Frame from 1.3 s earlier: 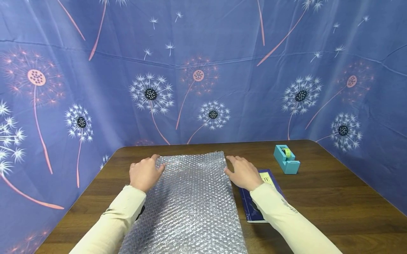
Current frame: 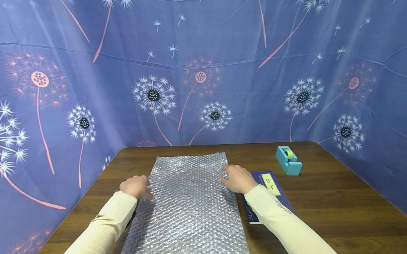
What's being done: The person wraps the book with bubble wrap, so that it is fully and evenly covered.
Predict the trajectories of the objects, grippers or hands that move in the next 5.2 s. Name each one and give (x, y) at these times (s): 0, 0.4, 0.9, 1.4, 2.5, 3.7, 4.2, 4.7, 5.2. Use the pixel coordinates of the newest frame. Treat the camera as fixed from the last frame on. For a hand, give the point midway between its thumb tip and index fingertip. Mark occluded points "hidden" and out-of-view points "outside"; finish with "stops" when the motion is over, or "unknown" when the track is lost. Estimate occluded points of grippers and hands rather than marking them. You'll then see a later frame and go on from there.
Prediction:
clear bubble wrap sheet: (189, 202) (188, 202) (188, 201) (190, 200) (191, 196) stops
left hand: (153, 195) (152, 202) (152, 204) (153, 203) (155, 197) (157, 192) (177, 180) (198, 176) (218, 179)
right hand: (225, 177) (225, 182) (226, 188) (228, 190) (230, 191) (231, 189) (240, 183) (251, 179) (261, 179)

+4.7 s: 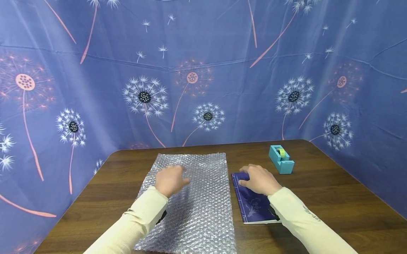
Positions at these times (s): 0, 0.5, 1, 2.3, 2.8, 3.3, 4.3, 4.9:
dark blue book with a yellow label: (255, 199) (255, 199) (255, 199) (255, 199) (262, 196) (261, 196) (264, 192) (259, 190)
left hand: (191, 178) (212, 180) (225, 182) (241, 195) (242, 196) (244, 196) (247, 190) (243, 191)
right hand: (244, 179) (254, 179) (262, 179) (274, 190) (274, 192) unknown

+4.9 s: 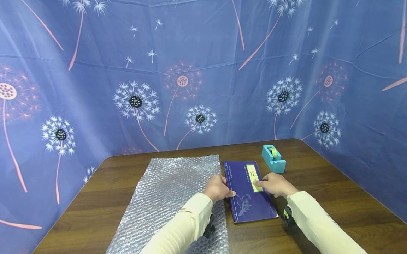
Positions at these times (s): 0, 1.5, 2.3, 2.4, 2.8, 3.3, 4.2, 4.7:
dark blue book with a yellow label: (248, 190) (247, 187) (227, 184) (224, 184) (212, 184) (197, 186) (183, 193) (183, 195)
left hand: (236, 192) (232, 186) (213, 182) (210, 182) (198, 182) (184, 183) (170, 194) (169, 195)
right hand: (263, 185) (265, 184) (246, 182) (243, 181) (231, 180) (219, 182) (201, 194) (200, 197)

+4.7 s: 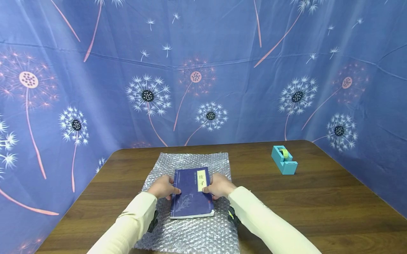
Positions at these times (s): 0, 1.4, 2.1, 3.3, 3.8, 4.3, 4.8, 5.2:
clear bubble wrap sheet: (188, 198) (192, 197) (205, 196) (224, 194) stops
dark blue book with a yellow label: (192, 191) (194, 192) (205, 191) (227, 189) (229, 189) stops
left hand: (178, 191) (181, 200) (191, 197) (212, 194) (215, 193) (218, 192) (223, 213) (223, 229)
right hand: (209, 194) (214, 196) (224, 196) (245, 195) (247, 194) (249, 193) (255, 212) (259, 218)

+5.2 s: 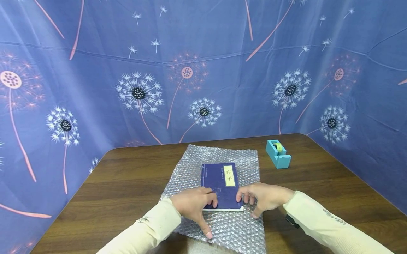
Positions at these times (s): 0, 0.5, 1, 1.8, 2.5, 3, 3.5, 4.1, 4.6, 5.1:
clear bubble wrap sheet: (218, 190) (217, 190) (217, 188) (217, 186) (215, 185) (214, 183) stops
left hand: (216, 225) (215, 227) (214, 222) (216, 202) (217, 200) (230, 201) stops
right hand: (252, 213) (257, 216) (255, 218) (252, 200) (241, 194) (239, 199) (240, 189) (260, 179) (262, 185) (258, 186)

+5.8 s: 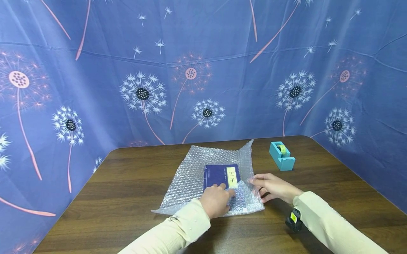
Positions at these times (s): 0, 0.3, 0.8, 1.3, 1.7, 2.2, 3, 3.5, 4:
clear bubble wrap sheet: (214, 183) (212, 182) (208, 182) (206, 182) stops
left hand: (235, 204) (235, 204) (229, 203) (229, 203) (229, 205) (230, 205) (230, 205) (212, 194) (176, 197)
right hand: (254, 184) (253, 184) (243, 188) (237, 189) (234, 189) stops

